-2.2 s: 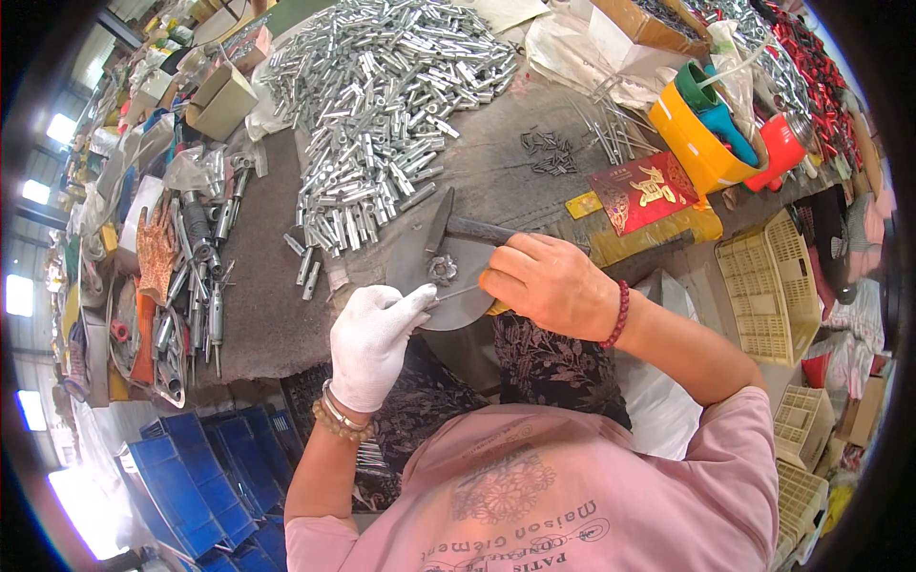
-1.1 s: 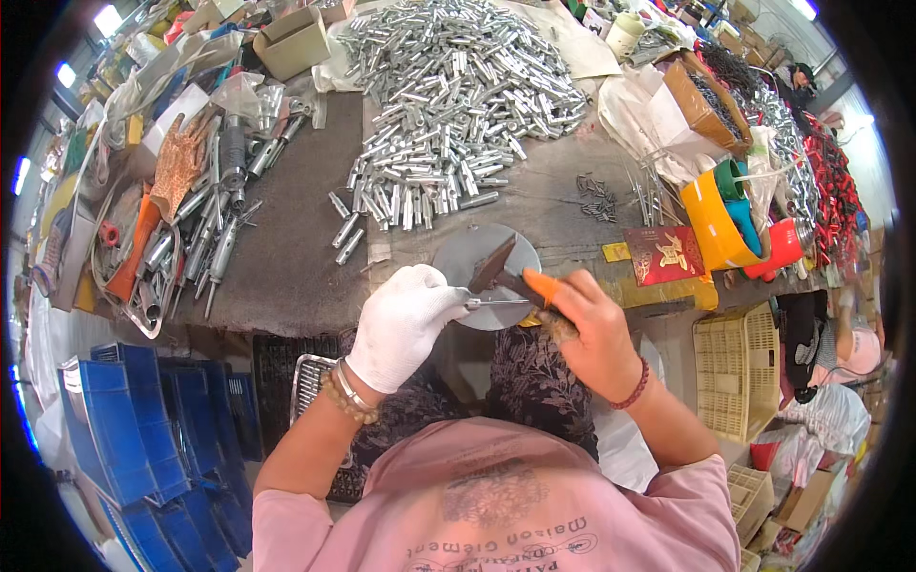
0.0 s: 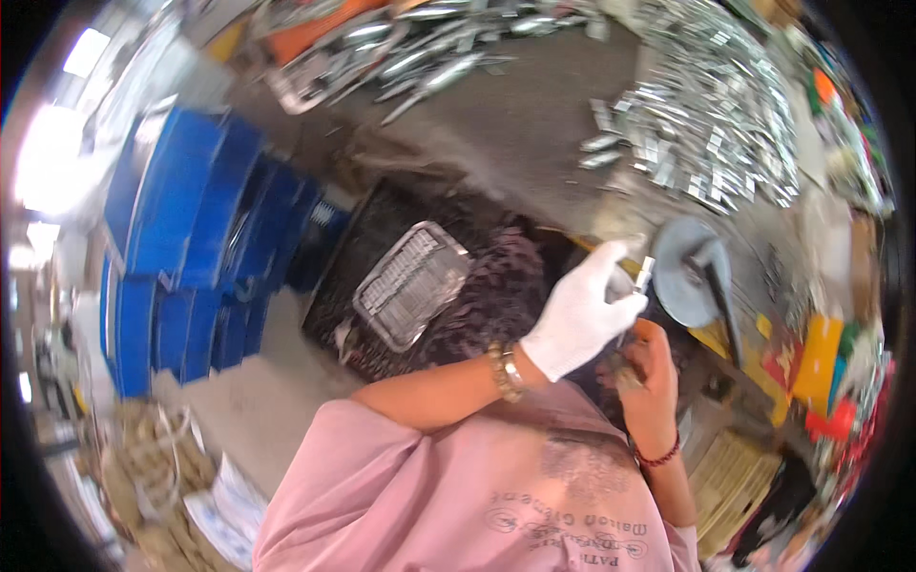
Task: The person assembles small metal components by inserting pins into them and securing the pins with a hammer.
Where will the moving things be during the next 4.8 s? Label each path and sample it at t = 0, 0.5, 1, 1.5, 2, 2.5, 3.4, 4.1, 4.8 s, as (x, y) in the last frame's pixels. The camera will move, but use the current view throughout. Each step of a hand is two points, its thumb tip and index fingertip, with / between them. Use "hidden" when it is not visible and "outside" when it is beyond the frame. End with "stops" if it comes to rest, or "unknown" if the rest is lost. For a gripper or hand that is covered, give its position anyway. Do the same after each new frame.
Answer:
silver cylindrical metal component: (644, 275) (366, 310) (370, 304) hidden hidden hidden hidden hidden hidden
silver cylindrical metal component: (600, 159) (600, 159) (600, 159) (600, 159) (575, 150) (636, 209) (666, 272) (667, 282) (661, 281)
thin metal rod: hidden hidden hidden hidden hidden (783, 300) (687, 311) (673, 297) (660, 289)
left hand: (637, 303)/(630, 242) (373, 312)/(360, 301) (380, 309)/(364, 298) (340, 226)/(344, 228) (563, 160)/(567, 140) (618, 199)/(622, 174) (638, 273)/(654, 259) (640, 282)/(653, 273) (638, 284)/(647, 274)
right hand: (611, 368)/(621, 328) (592, 360)/(593, 306) (598, 362)/(592, 317) (584, 367)/(582, 332) (657, 373)/(669, 343) (779, 310)/(793, 297) (672, 318)/(683, 297) (683, 315)/(685, 303) (670, 308)/(672, 297)

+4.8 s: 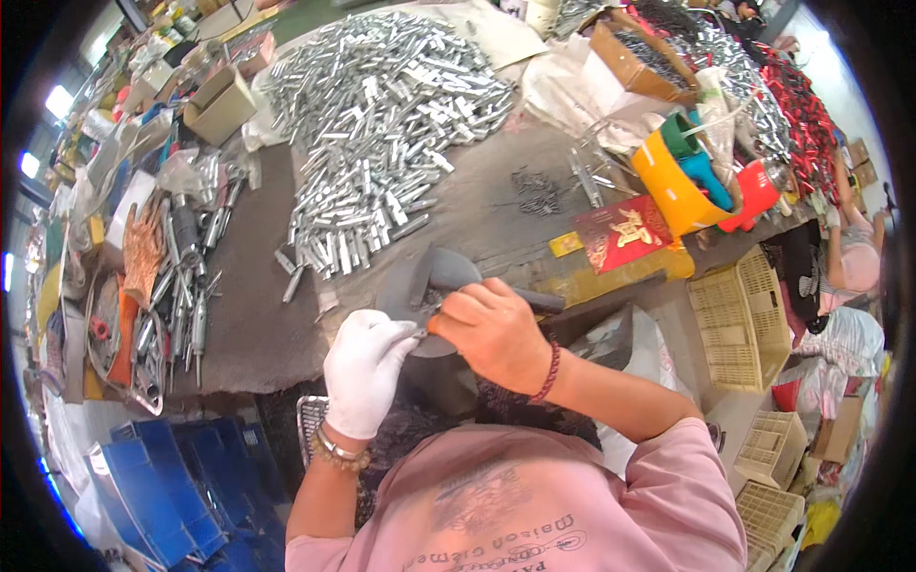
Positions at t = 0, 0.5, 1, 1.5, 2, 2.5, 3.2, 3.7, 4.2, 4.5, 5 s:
silver cylindrical metal component: (415, 333) (411, 327) (407, 334) (415, 330) (413, 332) (416, 331) (417, 334) (417, 327) (388, 351) (326, 442) (331, 472)
thin metal rod: (431, 330) (447, 320) (439, 329) (440, 323) (450, 320) (460, 316) (460, 321) (450, 357) (427, 384) (359, 447) hidden
small dark pin: hidden (526, 207) (492, 232) (424, 320) (425, 324) hidden hidden hidden hidden hidden hidden
left hand: (414, 343)/(411, 330) (413, 341)/(408, 328) (410, 347)/(404, 334) (415, 341)/(410, 328) (419, 341)/(412, 331) (417, 342)/(413, 329) (414, 343)/(413, 329) (397, 342)/(390, 312) (411, 366)/(374, 327) (328, 437)/(304, 427) (335, 472)/(323, 470)
right hand: (452, 335)/(443, 329) (536, 221)/(534, 209) (499, 249)/(503, 230) (451, 319)/(435, 314) (450, 321)/(437, 315) (503, 296)/(484, 262) (508, 325)/(472, 291) (475, 384)/(470, 361) (456, 412)/(438, 389) (476, 387)/(445, 364) (466, 399)/(436, 386)

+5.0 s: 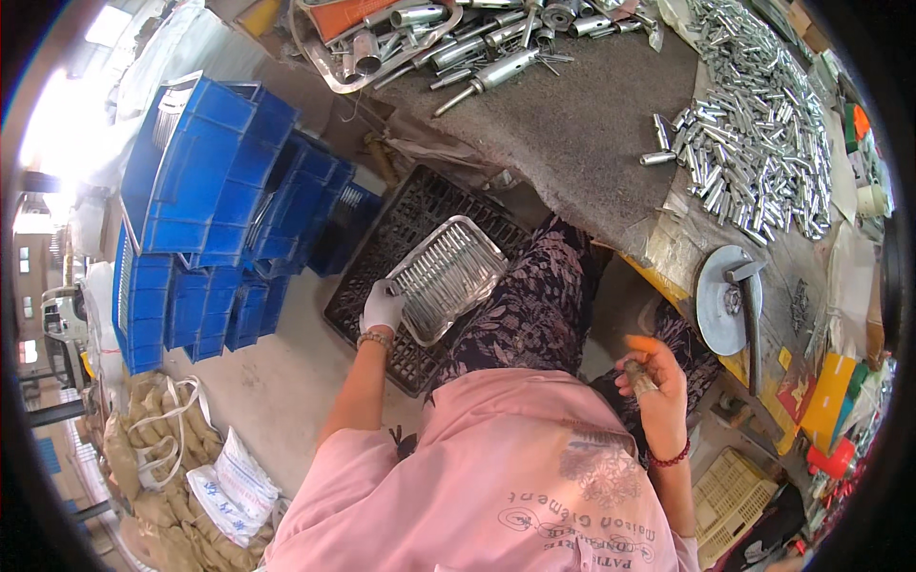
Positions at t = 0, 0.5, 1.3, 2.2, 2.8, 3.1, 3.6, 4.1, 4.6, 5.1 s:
silver cylindrical metal component: (657, 157) (657, 157) (634, 143) (693, 286) (697, 296) (698, 296) (697, 297) (688, 294) (692, 296) (696, 298)
thin metal rod: hidden hidden hidden (808, 335) (724, 334) (715, 319) (713, 319) (705, 316) (709, 318) (712, 319)
left hand: (400, 296)/(388, 282) (375, 273)/(361, 268) (625, 151)/(630, 128) (678, 284)/(694, 271) (680, 299)/(693, 287) (681, 298)/(691, 289) (679, 298)/(692, 288) (669, 295)/(682, 286) (674, 297)/(687, 290) (678, 298)/(690, 291)
right hand: (633, 375)/(626, 342) (630, 374)/(624, 345) (668, 400)/(681, 369) (802, 359)/(803, 349) (717, 346)/(732, 330) (721, 344)/(728, 339) (721, 344)/(724, 332) (781, 343)/(791, 327) stops

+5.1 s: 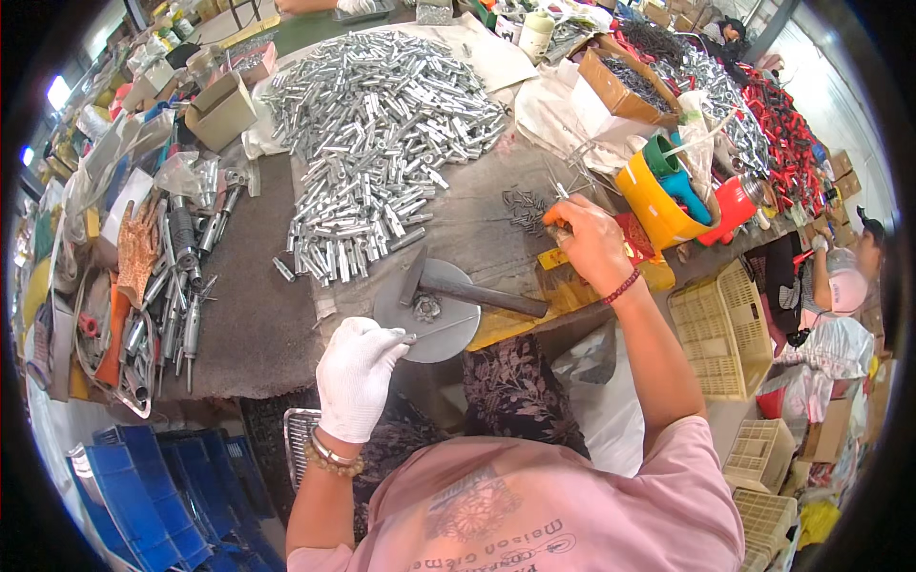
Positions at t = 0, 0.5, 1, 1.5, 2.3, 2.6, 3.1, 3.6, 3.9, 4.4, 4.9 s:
small dark hammer: (472, 293) (472, 293) (472, 293) (472, 293) (472, 293) (472, 293) (454, 291) (450, 330) (459, 296) (472, 270) (472, 270)
small dark pin: (544, 227) (527, 232) (545, 238) (494, 264) (417, 331) hidden hidden hidden hidden hidden hidden
right hand: (556, 232)/(553, 222) (537, 240)/(538, 228) (557, 244)/(552, 231) (504, 278)/(502, 261) (443, 329)/(428, 324) (426, 338)/(415, 325) (498, 310)/(470, 271) (497, 361)/(451, 321) (493, 317)/(459, 278) (461, 327)/(451, 323) (463, 335)/(450, 329)

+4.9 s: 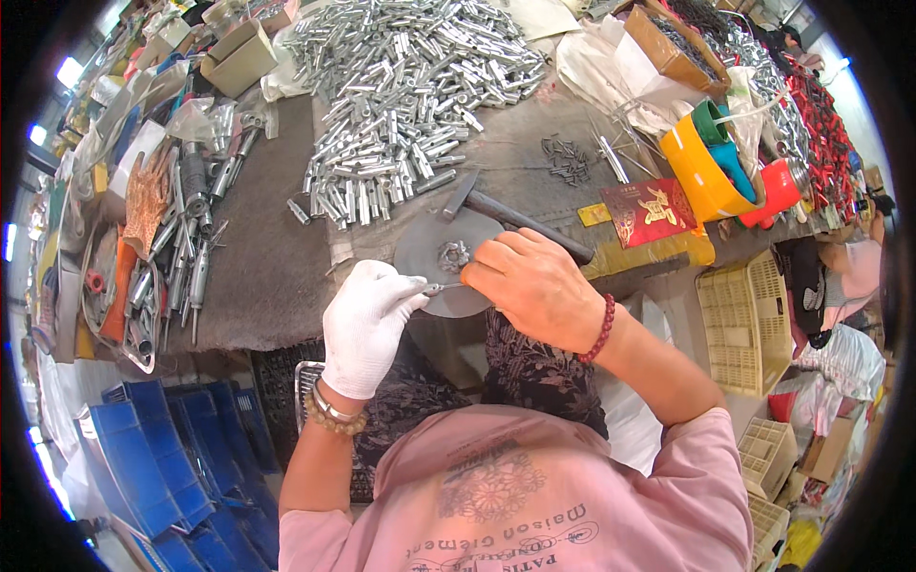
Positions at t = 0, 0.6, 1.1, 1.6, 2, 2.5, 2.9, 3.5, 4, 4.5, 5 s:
small dark hammer: (510, 216) (510, 216) (510, 216) (510, 216) (510, 216) (510, 216) (510, 216) (510, 216) (510, 216) (510, 217) (480, 287)
thin metal rod: (455, 285) (467, 282) (472, 283) (479, 273) (475, 282) (475, 282) (478, 275) (479, 277) (477, 278) (475, 278) (493, 272)
small dark pin: hidden hidden (564, 186) (533, 166) (575, 204) (564, 185) (522, 205) (446, 277) hidden hidden hidden
right hand: (492, 290)/(478, 282) (506, 263)/(494, 252) (586, 195)/(576, 182) (565, 183)/(554, 164) (587, 216)/(584, 197) (579, 196)/(572, 183) (534, 221)/(529, 198) (468, 285)/(442, 235) (459, 287)/(418, 261) (530, 236)/(506, 194) (523, 314)/(472, 283)

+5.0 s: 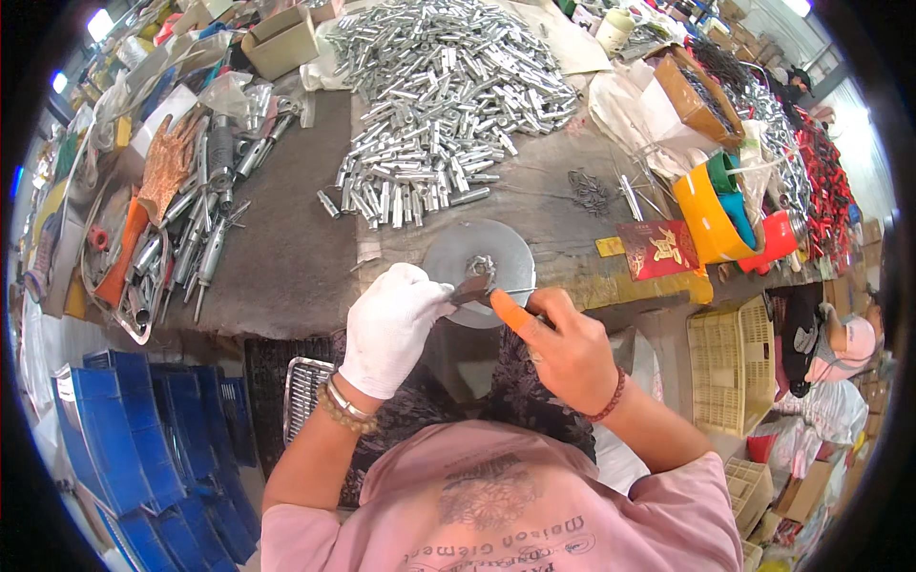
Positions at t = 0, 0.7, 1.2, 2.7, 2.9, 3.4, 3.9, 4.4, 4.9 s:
small dark hammer: (504, 303) (527, 264) stops
thin metal rod: (512, 292) (481, 328) (461, 353) hidden hidden hidden hidden hidden hidden
silver cylindrical metal component: hidden hidden hidden hidden hidden (345, 214) (384, 253) (441, 298) (445, 299)
thin metal rod: hidden hidden hidden hidden hidden hidden (620, 199) (496, 289) (475, 299)
left hand: (443, 311)/(444, 291) (433, 307)/(443, 279) (448, 331)/(411, 286) (262, 373)/(265, 372) (221, 350)/(228, 344) (351, 237)/(352, 196) (387, 263)/(381, 253) (442, 310)/(441, 295) (436, 311)/(440, 293)
right hand: (538, 334)/(497, 299) (510, 355)/(514, 333) (479, 395)/(472, 369) (520, 302)/(505, 285) (499, 310)/(486, 296) (539, 341)/(527, 312) (623, 208)/(628, 199) (524, 302)/(523, 292) (504, 308)/(504, 302)

